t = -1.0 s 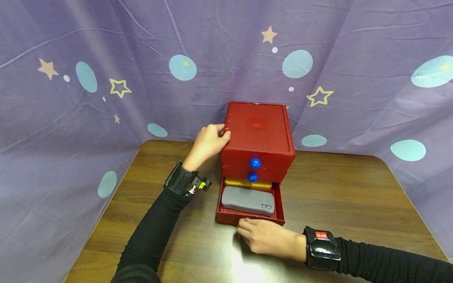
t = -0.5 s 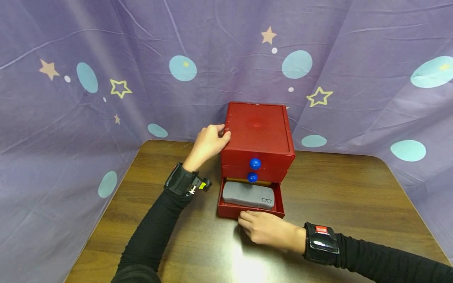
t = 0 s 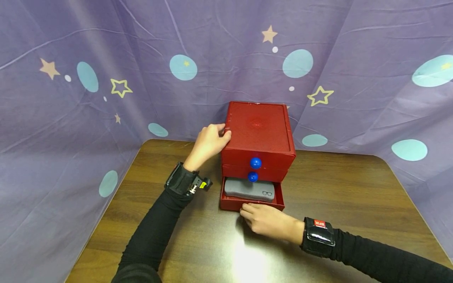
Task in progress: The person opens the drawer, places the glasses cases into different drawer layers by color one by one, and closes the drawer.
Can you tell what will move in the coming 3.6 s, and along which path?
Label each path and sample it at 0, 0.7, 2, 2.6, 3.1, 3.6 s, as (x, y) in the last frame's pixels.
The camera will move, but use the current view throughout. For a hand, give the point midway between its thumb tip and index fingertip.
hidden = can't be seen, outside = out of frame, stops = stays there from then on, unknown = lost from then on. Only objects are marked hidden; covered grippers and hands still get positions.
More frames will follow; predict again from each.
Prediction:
red plastic drawer: (252, 202) (252, 195) (251, 184) stops
right hand: (254, 220) (253, 210) (253, 198) stops

